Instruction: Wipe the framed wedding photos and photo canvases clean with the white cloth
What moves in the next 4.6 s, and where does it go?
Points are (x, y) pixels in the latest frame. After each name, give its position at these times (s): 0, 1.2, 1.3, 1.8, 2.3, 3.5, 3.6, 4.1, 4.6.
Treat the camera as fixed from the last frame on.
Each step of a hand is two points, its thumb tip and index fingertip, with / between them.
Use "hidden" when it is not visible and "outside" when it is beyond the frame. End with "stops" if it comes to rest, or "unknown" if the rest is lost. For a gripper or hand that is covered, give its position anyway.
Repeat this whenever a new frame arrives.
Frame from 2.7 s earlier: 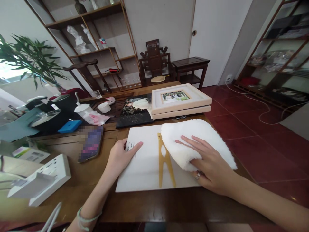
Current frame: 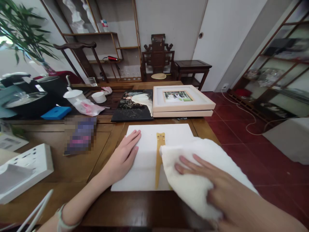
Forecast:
white fluffy cloth: (205, 175) (187, 134) (187, 142) (181, 151) (187, 189) (169, 138) (169, 137) (170, 156) (158, 176)
left hand: (138, 147)/(144, 134) (137, 147)/(143, 135) (137, 147)/(143, 135) (137, 147)/(143, 135) (136, 147)/(142, 135) (136, 146)/(142, 135) (136, 146)/(143, 135) (135, 146)/(143, 135) (131, 140)/(140, 133)
right hand: (204, 202)/(188, 199) (174, 141)/(173, 142) (178, 156)/(174, 156) (170, 161)/(169, 160) (185, 227)/(173, 224) (153, 143)/(156, 141) (152, 146)/(152, 144) (153, 177)/(153, 167) (146, 229)/(146, 217)

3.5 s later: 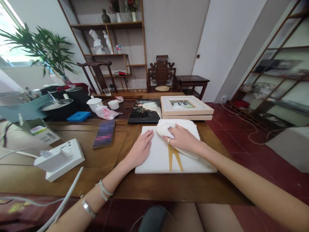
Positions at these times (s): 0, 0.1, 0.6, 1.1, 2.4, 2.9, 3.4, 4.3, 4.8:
white fluffy cloth: (179, 135) (178, 134) (180, 147) (172, 161) (202, 150) (195, 134) (209, 165) (191, 155) (186, 146)
left hand: (151, 141)/(155, 133) (151, 141)/(155, 133) (150, 141)/(156, 133) (149, 134)/(153, 132) (154, 141)/(155, 134) stops
right hand: (165, 138)/(167, 138) (164, 141)/(164, 140) (168, 163)/(166, 157) (166, 196)/(165, 191) (201, 170)/(196, 170) (188, 139)/(191, 142) (215, 180)/(210, 183) (186, 173)/(179, 171) (176, 167)/(171, 163)

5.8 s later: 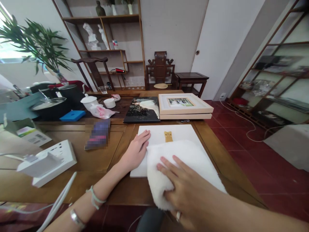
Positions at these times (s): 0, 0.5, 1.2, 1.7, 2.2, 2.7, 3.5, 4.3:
white fluffy cloth: (182, 173) (174, 137) (173, 138) (173, 155) (175, 128) (172, 129) (196, 141) (207, 157)
right hand: (168, 208)/(163, 194) (166, 155)/(160, 153) (164, 155)/(157, 151) (178, 173)/(177, 176) (166, 123)/(163, 123) (164, 125)/(162, 127) (195, 150)/(194, 153) (212, 170)/(204, 171)

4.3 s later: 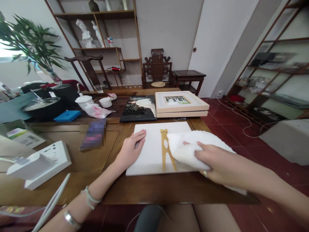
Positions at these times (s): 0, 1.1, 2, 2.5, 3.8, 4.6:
white fluffy cloth: (202, 153) (189, 132) (182, 132) (178, 154) (181, 148) (182, 166)
right hand: (207, 166)/(199, 168) (184, 143)/(177, 142) (170, 142)/(167, 140) (179, 178)/(168, 174) (174, 171)/(168, 167) (167, 191)/(166, 185)

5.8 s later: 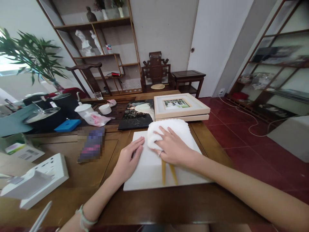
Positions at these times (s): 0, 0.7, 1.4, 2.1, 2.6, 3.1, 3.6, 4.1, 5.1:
white fluffy cloth: (172, 137) (183, 139) (194, 149) (197, 146) (162, 137) (178, 135) (186, 135) (200, 169) (195, 156)
left hand: (143, 147)/(147, 140) (146, 149)/(149, 146) (147, 151)/(150, 147) (147, 151)/(149, 146) (147, 151)/(149, 147) stops
right hand: (153, 150)/(153, 146) (169, 149)/(168, 148) (185, 166)/(184, 166) (192, 153)/(193, 158) (141, 131)/(148, 134) (162, 130)/(165, 131) (178, 149)/(175, 147) (211, 201)/(197, 203) (201, 181)/(191, 180)

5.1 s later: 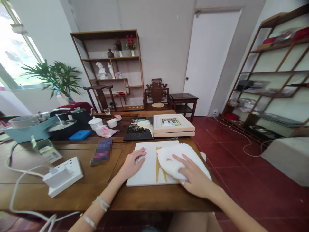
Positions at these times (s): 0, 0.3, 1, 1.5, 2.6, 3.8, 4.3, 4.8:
white fluffy cloth: (182, 161) (179, 147) (180, 147) (188, 172) (181, 147) (174, 167) (171, 171) (164, 147)
left hand: (146, 158)/(148, 155) (146, 157)/(148, 155) (146, 158)/(149, 154) (146, 157)/(148, 154) (147, 156)/(149, 153) (146, 156)/(148, 149) (144, 153)/(148, 148) (144, 152)/(147, 147)
right hand: (184, 180)/(178, 180) (177, 159)/(173, 157) (179, 161)/(180, 165) (196, 188)/(187, 194) (176, 158)/(174, 158) (174, 185)/(166, 188) (157, 189)/(153, 182) (154, 160)/(151, 158)

